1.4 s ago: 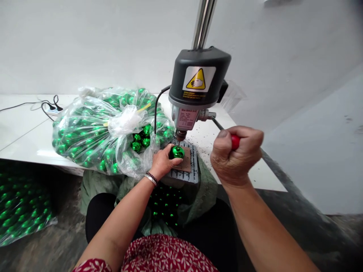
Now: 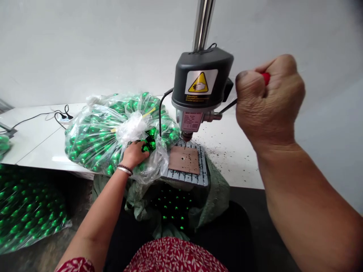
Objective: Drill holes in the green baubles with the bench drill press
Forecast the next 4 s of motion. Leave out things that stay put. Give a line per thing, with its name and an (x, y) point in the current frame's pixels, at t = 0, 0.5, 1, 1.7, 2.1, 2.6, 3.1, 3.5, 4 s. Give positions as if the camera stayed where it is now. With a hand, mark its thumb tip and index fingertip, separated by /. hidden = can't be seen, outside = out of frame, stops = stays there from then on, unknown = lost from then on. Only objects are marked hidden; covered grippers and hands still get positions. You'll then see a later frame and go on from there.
shiny green bauble: (146, 148) (147, 154) (154, 152) (177, 149) (181, 152) (184, 154) stops
drill press lever with red knob: (264, 79) (262, 78) (261, 77) (261, 78) (261, 78) (261, 94) (256, 118) (251, 130) (233, 152)
left hand: (146, 152)/(145, 144) (146, 160)/(147, 149) (156, 152)/(157, 143) (183, 156)/(176, 143) (185, 159)/(181, 145) (189, 160)/(183, 147) stops
right hand: (246, 72)/(244, 81) (243, 72)/(251, 79) (240, 72)/(252, 78) (241, 70)/(256, 78) (240, 71)/(253, 79) (241, 85)/(248, 93) (236, 110)/(241, 112) (235, 122)/(238, 124) (223, 143)/(226, 142)

